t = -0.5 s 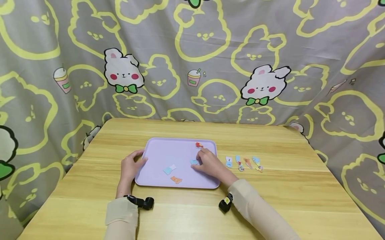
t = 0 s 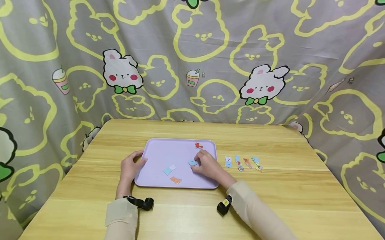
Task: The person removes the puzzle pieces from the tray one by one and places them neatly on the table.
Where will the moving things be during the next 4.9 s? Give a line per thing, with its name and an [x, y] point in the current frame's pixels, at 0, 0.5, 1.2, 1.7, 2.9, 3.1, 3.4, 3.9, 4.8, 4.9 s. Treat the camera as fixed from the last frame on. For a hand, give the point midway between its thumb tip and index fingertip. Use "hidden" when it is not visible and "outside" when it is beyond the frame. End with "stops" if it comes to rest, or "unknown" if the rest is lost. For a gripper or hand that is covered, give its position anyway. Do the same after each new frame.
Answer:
light blue puzzle piece: [192, 163] [189, 163] [195, 164] [204, 165] [227, 171] [228, 173] stops
right hand: [193, 165] [190, 166] [195, 167] [205, 169] [228, 174] [229, 175] [229, 177] [231, 178] [219, 173] [215, 173]

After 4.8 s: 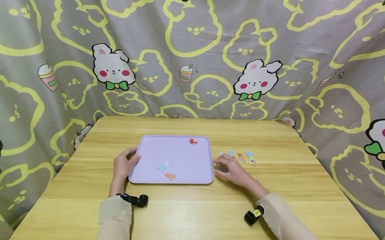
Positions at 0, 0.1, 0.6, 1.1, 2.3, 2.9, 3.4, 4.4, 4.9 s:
orange puzzle piece: [170, 176] [170, 176] [170, 176] [170, 176] [168, 170] [179, 168] [197, 166] [227, 169] [234, 170]
right hand: [213, 169] [209, 169] [183, 172] [169, 177] [168, 172] [178, 170] [197, 169] [227, 173] [235, 173]

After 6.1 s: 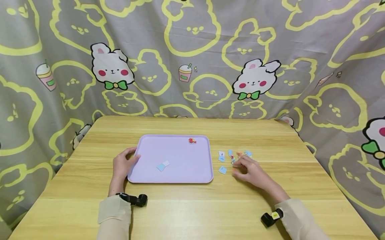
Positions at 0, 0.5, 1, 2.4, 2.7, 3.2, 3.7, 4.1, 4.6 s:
blue and white puzzle piece: [163, 165] [163, 165] [163, 165] [161, 168] [159, 167] [162, 166] [168, 165] [177, 165] [188, 166]
right hand: [234, 171] [213, 168] [184, 168] [162, 169] [159, 169] [162, 168] [169, 167] [178, 167] [189, 168]

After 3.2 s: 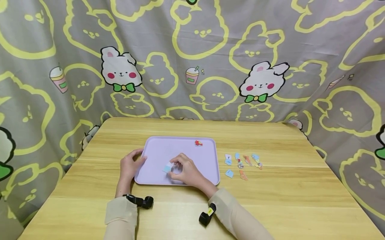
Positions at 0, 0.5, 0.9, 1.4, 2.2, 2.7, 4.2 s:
blue and white puzzle piece: [168, 167] [175, 167] [183, 167] [194, 168] [216, 173] [231, 174] [254, 176]
right hand: [169, 170] [176, 169] [184, 169] [195, 170] [217, 174] [233, 175] [255, 177]

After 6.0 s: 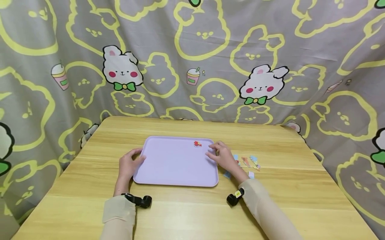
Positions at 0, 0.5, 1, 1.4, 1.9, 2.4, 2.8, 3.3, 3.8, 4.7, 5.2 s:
red puzzle piece: [197, 144] [197, 144] [197, 143] [196, 145] [195, 146] [195, 149] [194, 152] [192, 150] [195, 151] [208, 153] [217, 155]
right hand: [208, 151] [200, 147] [197, 147] [196, 148] [195, 147] [195, 151] [195, 154] [194, 153] [197, 153] [209, 157] [218, 159]

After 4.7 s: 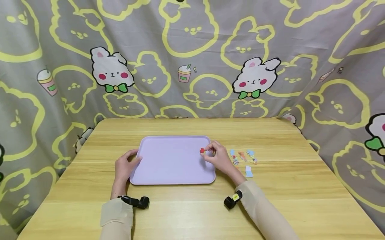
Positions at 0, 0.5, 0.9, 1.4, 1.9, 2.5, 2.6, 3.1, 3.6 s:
red puzzle piece: [203, 151] [212, 152] [219, 153] [228, 155] [239, 158] [253, 165] [254, 166] [258, 169] [259, 170]
right hand: [204, 154] [213, 156] [219, 156] [229, 158] [241, 163] [255, 169] [257, 170] [260, 173] [261, 174]

